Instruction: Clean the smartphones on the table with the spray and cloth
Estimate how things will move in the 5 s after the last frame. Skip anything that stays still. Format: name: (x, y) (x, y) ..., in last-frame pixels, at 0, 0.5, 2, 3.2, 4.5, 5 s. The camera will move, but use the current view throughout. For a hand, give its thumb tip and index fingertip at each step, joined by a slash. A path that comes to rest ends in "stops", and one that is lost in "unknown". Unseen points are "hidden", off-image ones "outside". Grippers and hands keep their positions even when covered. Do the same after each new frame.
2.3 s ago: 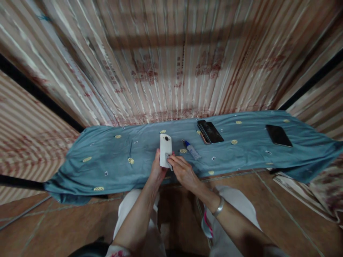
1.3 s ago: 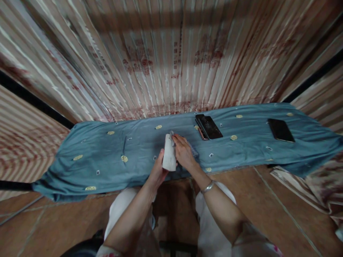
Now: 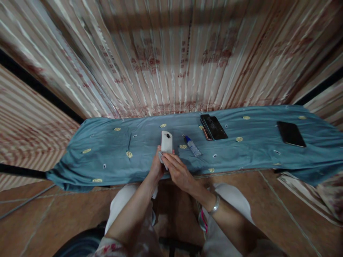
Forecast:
white smartphone: (167, 147) (174, 152) (166, 145) (170, 154) (160, 146) (168, 148)
small grey cleaning cloth: (162, 157) (174, 135) (159, 153) (174, 140) (160, 159) (160, 153)
left hand: (160, 145)/(171, 149) (173, 148)/(180, 152) (161, 146)/(169, 148) (165, 150)/(174, 152) (153, 144)/(165, 147) (165, 151)/(169, 149)
right hand: (171, 166)/(160, 156) (179, 145)/(172, 134) (168, 163)/(159, 152) (178, 149)/(172, 136) (169, 169)/(158, 159) (170, 162)/(160, 151)

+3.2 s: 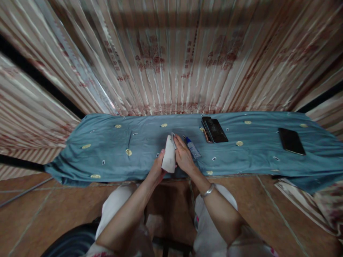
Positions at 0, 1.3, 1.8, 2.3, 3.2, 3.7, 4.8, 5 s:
white smartphone: (169, 154) (160, 145) (167, 147) (168, 149) (171, 153) (164, 149) (162, 151) (157, 147)
small grey cleaning cloth: (174, 140) (159, 158) (159, 152) (160, 149) (175, 138) (170, 145) (157, 165) (164, 161)
left hand: (165, 149)/(173, 152) (153, 143)/(165, 147) (165, 150)/(168, 149) (159, 148)/(166, 147) (170, 150)/(174, 154) (158, 147)/(166, 145) (155, 146)/(168, 152) (149, 144)/(163, 145)
right hand: (177, 149)/(173, 136) (168, 169)/(157, 159) (169, 162)/(159, 151) (169, 159)/(159, 148) (179, 149)/(174, 134) (174, 154)/(167, 141) (162, 170)/(152, 163) (169, 166)/(159, 159)

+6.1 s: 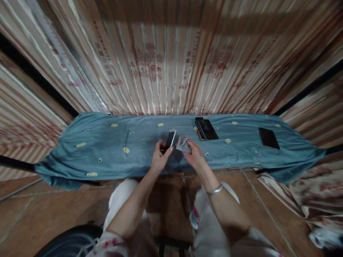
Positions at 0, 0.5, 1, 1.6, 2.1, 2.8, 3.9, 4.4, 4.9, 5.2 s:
white smartphone: (170, 142) (169, 143) (171, 146) (176, 152) (169, 148) (167, 147) (169, 149) (168, 146) stops
small grey cleaning cloth: (183, 144) (178, 147) (185, 143) (181, 140) (179, 140) (169, 139) (182, 142) (173, 137) (162, 137) (170, 131)
left hand: (172, 148)/(165, 141) (173, 149)/(168, 142) (175, 156)/(168, 143) (171, 161)/(171, 146) (173, 157)/(167, 146) (172, 152)/(169, 150) (164, 146)/(173, 149) (163, 143)/(170, 140) unknown
right hand: (185, 140)/(184, 139) (177, 142)/(174, 138) (182, 137)/(179, 134) (180, 141)/(177, 138) (179, 144)/(176, 134) (166, 158)/(169, 138) (181, 136)/(179, 136) (168, 147)/(172, 134) (159, 150)/(161, 133) (168, 137)/(169, 126)

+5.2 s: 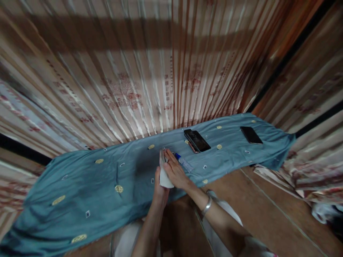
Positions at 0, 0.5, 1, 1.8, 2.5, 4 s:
small grey cleaning cloth: (164, 156) (156, 159) (157, 161) (163, 157) (171, 153) (164, 158)
left hand: (159, 167)/(164, 160) (153, 163)/(158, 158) (156, 166)/(162, 164) unknown
right hand: (164, 163)/(162, 150) (163, 164)/(158, 152) (165, 170)/(156, 163) (170, 165)/(161, 157) (174, 158)/(169, 153) (169, 166)/(162, 160)

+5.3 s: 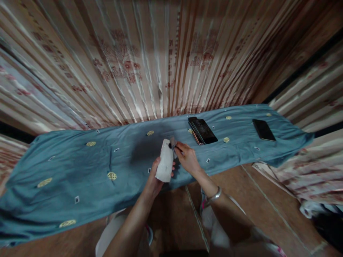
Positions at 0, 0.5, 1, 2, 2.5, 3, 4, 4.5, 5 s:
white smartphone: (165, 161) (165, 159) (151, 152) (152, 152) (157, 149) (151, 152) (144, 152) (147, 153) (151, 155)
small grey cleaning cloth: (174, 146) (164, 152) (158, 164) (162, 158) (175, 162) (171, 163) (162, 164) (165, 159) (157, 164)
left hand: (161, 157)/(170, 157) (165, 157)/(168, 161) (152, 152)/(157, 154) (155, 153)/(156, 153) (153, 153)/(152, 149) (149, 152)/(154, 148) (145, 151)/(146, 150) (142, 149)/(150, 150) (145, 150)/(155, 153)
right hand: (175, 149)/(170, 145) (168, 157)/(160, 150) (162, 169)/(154, 163) (165, 165)/(159, 159) (173, 154)/(173, 154) unknown

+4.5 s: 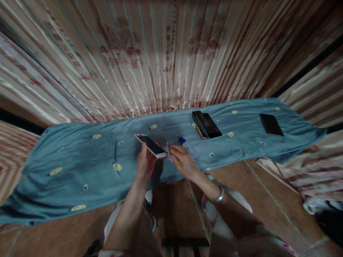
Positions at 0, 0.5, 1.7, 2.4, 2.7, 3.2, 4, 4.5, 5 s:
white smartphone: (151, 146) (154, 147) (172, 156) (175, 157) (174, 159) (168, 154) (159, 151) stops
small grey cleaning cloth: (168, 151) (161, 156) (174, 138) (171, 139) (177, 142) (176, 142) (169, 158) (171, 162) (165, 162)
left hand: (145, 142)/(153, 143) (149, 143)/(158, 145) (168, 150)/(174, 155) (172, 153)/(177, 151) (172, 154)/(176, 151) (163, 149)/(170, 152) (154, 147)/(160, 150) (148, 145)/(159, 144) (156, 145)/(155, 141)
right hand: (171, 156)/(162, 151) (166, 163)/(155, 156) (176, 143)/(168, 137) (177, 146)/(169, 138) (180, 142)/(173, 137) (174, 143)/(171, 140) (166, 157)/(163, 156) (171, 162)/(168, 158) (168, 166)/(162, 160)

